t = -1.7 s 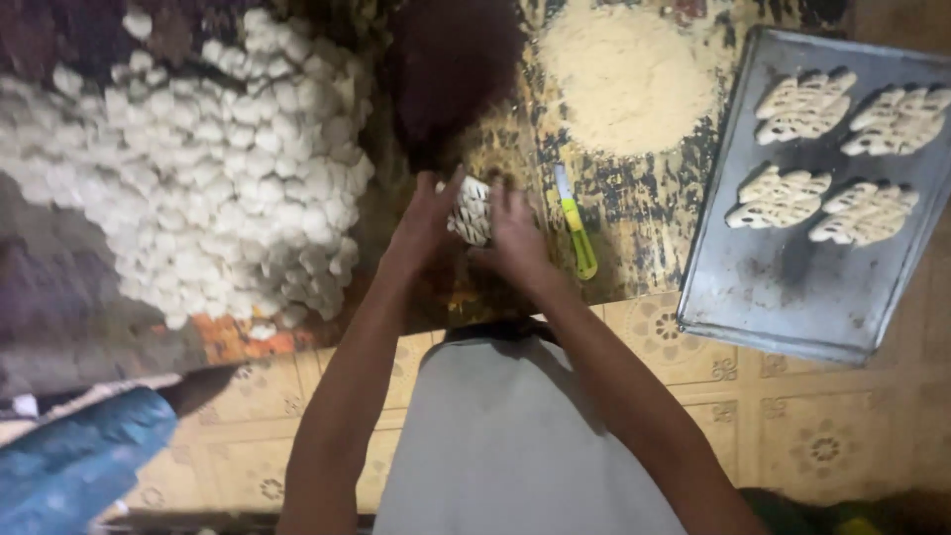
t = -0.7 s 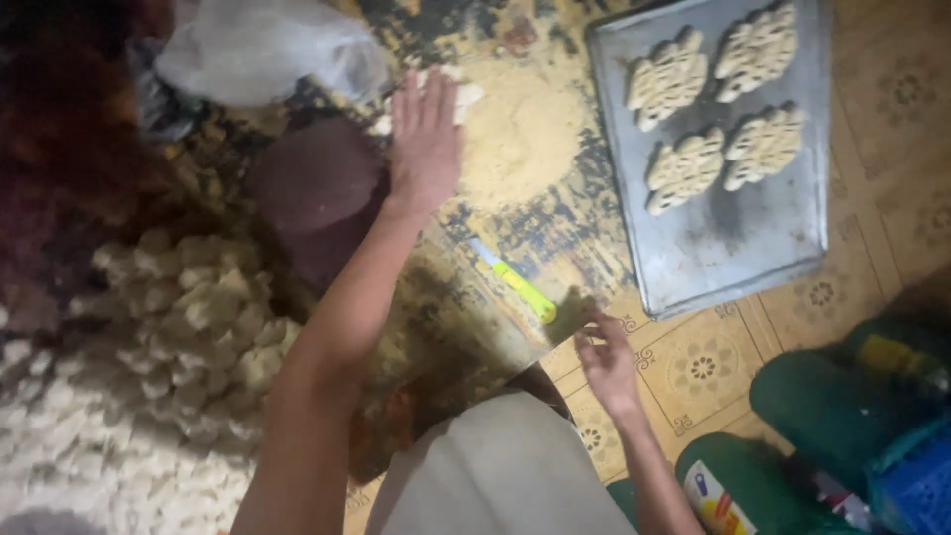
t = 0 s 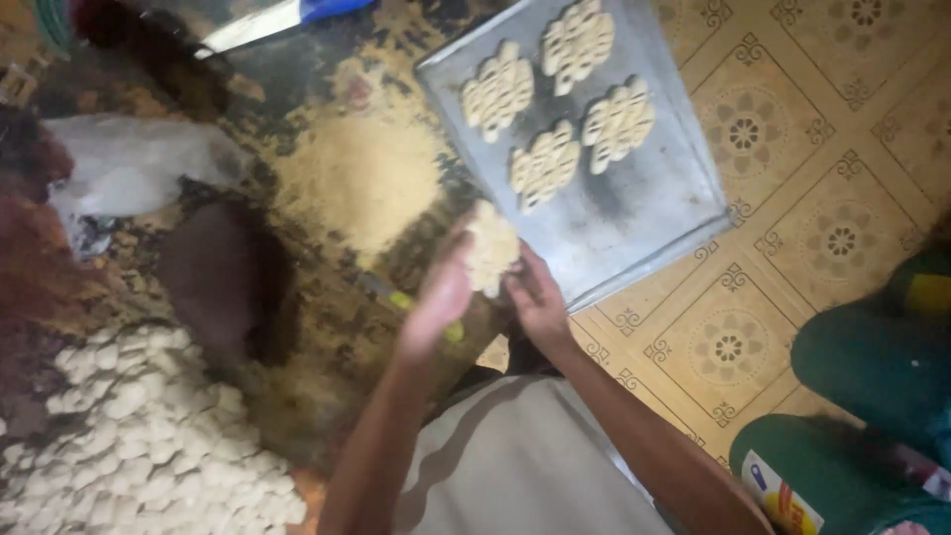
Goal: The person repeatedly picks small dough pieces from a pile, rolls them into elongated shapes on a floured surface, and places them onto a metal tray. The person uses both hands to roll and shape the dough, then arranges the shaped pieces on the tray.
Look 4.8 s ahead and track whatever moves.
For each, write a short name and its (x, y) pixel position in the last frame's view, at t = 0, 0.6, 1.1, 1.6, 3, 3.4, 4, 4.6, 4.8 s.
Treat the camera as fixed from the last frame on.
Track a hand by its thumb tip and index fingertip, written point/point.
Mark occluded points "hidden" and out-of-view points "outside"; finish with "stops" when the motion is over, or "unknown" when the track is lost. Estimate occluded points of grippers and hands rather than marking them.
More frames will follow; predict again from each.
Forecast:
scored leaf-shaped pastry: (490, 248) (583, 227) stops
large lump of purple filling: (212, 279) (212, 279) (212, 279) (212, 279) (212, 279) (226, 275) (237, 293) (271, 272) (271, 272)
small white dough piece: hidden hidden hidden hidden hidden hidden hidden (254, 443) (315, 441)
left hand: (480, 230)/(490, 203) (515, 265)/(513, 244) (302, 365)/(276, 355) (310, 356)/(282, 348) (310, 355)/(266, 346) (255, 371)/(210, 372) (162, 411)/(136, 404) (254, 448)/(251, 435) (312, 454)/(312, 435)
right hand: (508, 282)/(521, 242) (598, 264)/(584, 253) (437, 284)/(430, 251) (361, 168)/(360, 115) (245, 215)/(232, 198) (167, 252)/(165, 232) (177, 291)/(170, 276) (288, 360)/(291, 352) (284, 359)/(290, 350)

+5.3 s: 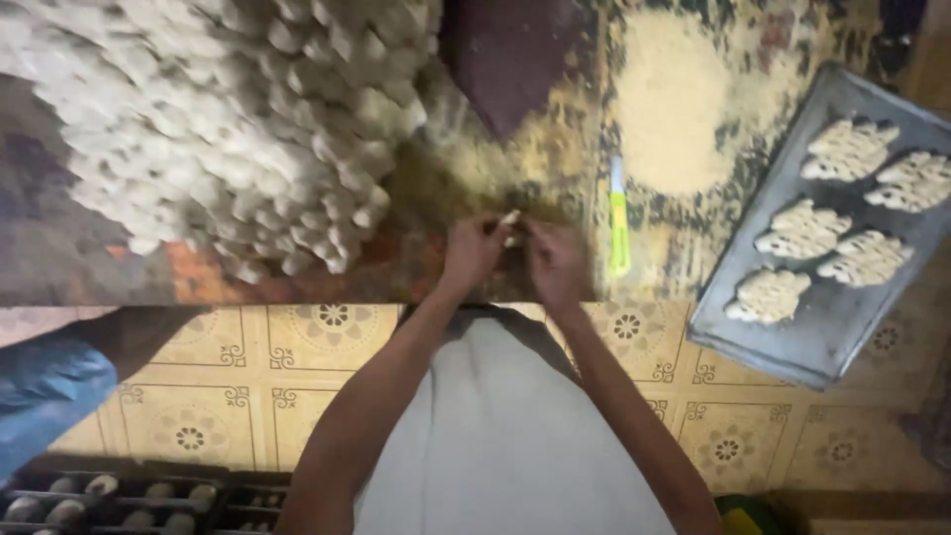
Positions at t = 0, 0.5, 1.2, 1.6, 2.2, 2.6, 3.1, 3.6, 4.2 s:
small white dough piece: (510, 224) (504, 226) (507, 242) (509, 240) (500, 247) (469, 182) stops
small white dough piece: hidden hidden hidden hidden hidden hidden (440, 247) (491, 232) (492, 233)
left hand: (507, 225)/(505, 221) (501, 229)/(505, 216) (504, 254)/(503, 238) (511, 247)/(509, 228) (501, 263)/(504, 240) (320, 133)/(319, 144) (449, 246)/(444, 233) (492, 242)/(491, 232) (484, 254)/(485, 225)
right hand: (527, 237)/(532, 219) (513, 221)/(512, 213) (510, 252)/(507, 237) (510, 246)/(511, 232) (504, 262)/(503, 248) (474, 192)/(484, 194) (508, 132)/(512, 123) (502, 248)/(502, 233) (494, 246)/(500, 236)

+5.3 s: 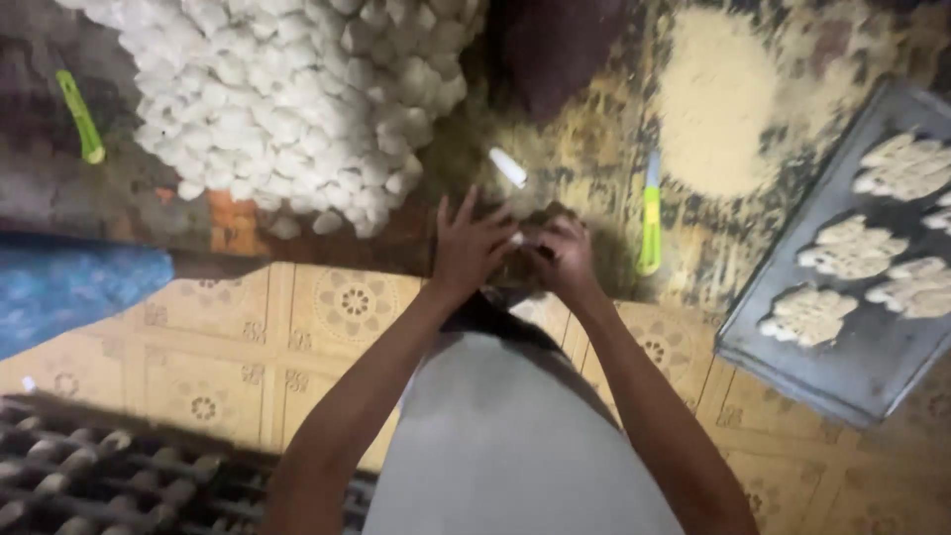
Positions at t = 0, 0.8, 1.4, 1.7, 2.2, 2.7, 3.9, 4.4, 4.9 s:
small white dough piece: (517, 238) (504, 242) (527, 170) stops
small white dough piece: hidden hidden (410, 170) (409, 168) (492, 229) (520, 229) (513, 247) stops
left hand: (520, 245)/(515, 228) (500, 258)/(502, 219) (401, 146)/(393, 121) (390, 124)/(386, 124) (495, 223)/(491, 209) (517, 231)/(517, 217) (514, 250)/(510, 235) stops
right hand: (524, 249)/(522, 228) (508, 254)/(511, 243) (541, 167)/(548, 155) (535, 122)/(547, 111) (533, 169)/(544, 161) (527, 252)/(519, 233) (518, 254)/(522, 239) (522, 257)/(521, 236) (514, 259)/(515, 243)

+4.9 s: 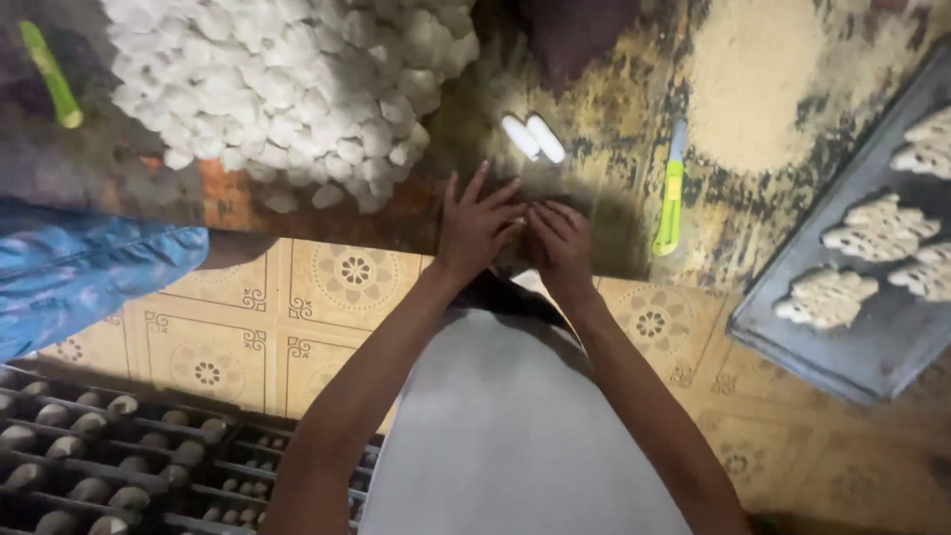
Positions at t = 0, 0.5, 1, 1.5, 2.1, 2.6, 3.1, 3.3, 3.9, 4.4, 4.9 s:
small white dough piece: (522, 220) (516, 156) (518, 163) stops
small white dough piece: hidden hidden (466, 212) (522, 209) (514, 212) (519, 204) (513, 213) (517, 223) (517, 229) (512, 230) (540, 161)
left hand: (520, 225)/(521, 205) (414, 160)/(405, 153) (470, 218)/(468, 202) (520, 211)/(522, 201) (510, 216)/(515, 195) (512, 223)/(514, 200) (512, 228)/(508, 212) (514, 229)/(516, 209) (518, 231)/(521, 208) (515, 233)/(518, 209) (440, 149)/(442, 124)
right hand: (525, 230)/(526, 213) (526, 158)/(533, 147) (532, 69)/(544, 75) (551, 204)/(554, 196) (527, 215)/(525, 206) (515, 223)/(521, 210) (520, 230)/(526, 214) (524, 231)/(530, 216) (531, 230)/(525, 212) (519, 238)/(518, 223) (549, 179)/(563, 169)

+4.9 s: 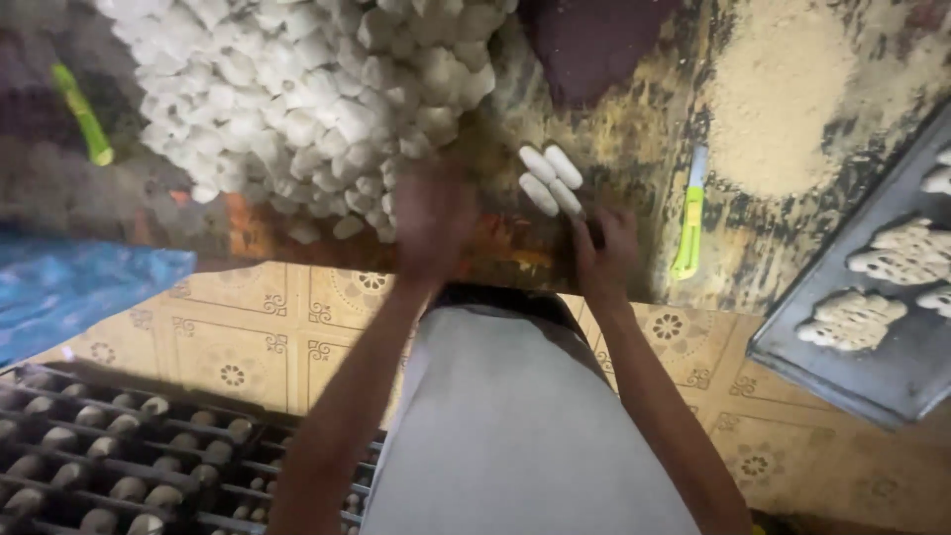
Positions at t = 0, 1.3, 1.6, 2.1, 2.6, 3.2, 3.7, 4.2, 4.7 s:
small white dough piece: hidden (547, 247) (544, 244) (544, 252) (539, 241) (543, 250) (534, 256) (544, 224) (546, 228)
left hand: (466, 192)/(468, 169) (548, 250)/(553, 236) (540, 251)/(541, 238) (537, 265)/(540, 251) (539, 262)/(537, 244) (545, 268)/(544, 247) (539, 271)/(539, 254) (493, 219)/(487, 197) (479, 213)/(483, 202)
right hand: (573, 218)/(588, 208) (558, 267)/(557, 244) (555, 267)/(545, 252) (537, 266)/(547, 254) (543, 263)/(544, 245) (555, 267)/(552, 252) (549, 276)/(548, 258) (551, 244)/(562, 229) (549, 116)/(566, 107)

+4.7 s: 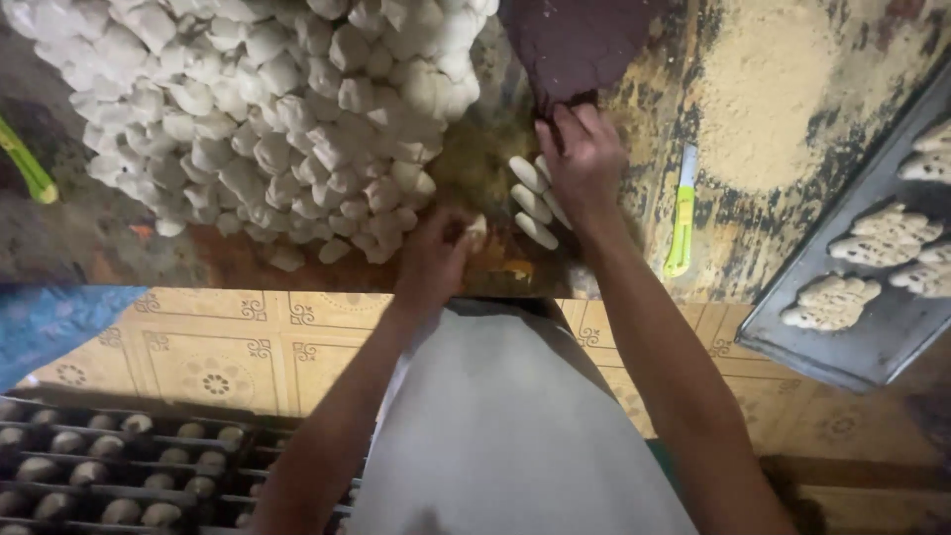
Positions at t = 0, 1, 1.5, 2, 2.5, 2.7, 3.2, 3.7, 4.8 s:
small white dough piece: (475, 230) (529, 264) (527, 266) (526, 277) (522, 274) (518, 269) (524, 284) (526, 275) (553, 244)
left hand: (472, 229)/(475, 215) (533, 275)/(527, 255) (529, 285)/(532, 255) (520, 276)/(530, 258) (522, 284)/(524, 254) (524, 276)/(518, 262) (519, 278)/(521, 261) (530, 278)/(523, 262) (547, 262)/(559, 240)
right hand: (539, 121)/(556, 110) (536, 295)/(530, 280) (538, 278)/(545, 267) (535, 284)/(531, 274) (525, 280)/(528, 269) (527, 277)/(523, 260) (531, 282)/(537, 271) (537, 279)/(532, 265) (564, 243)/(572, 239)

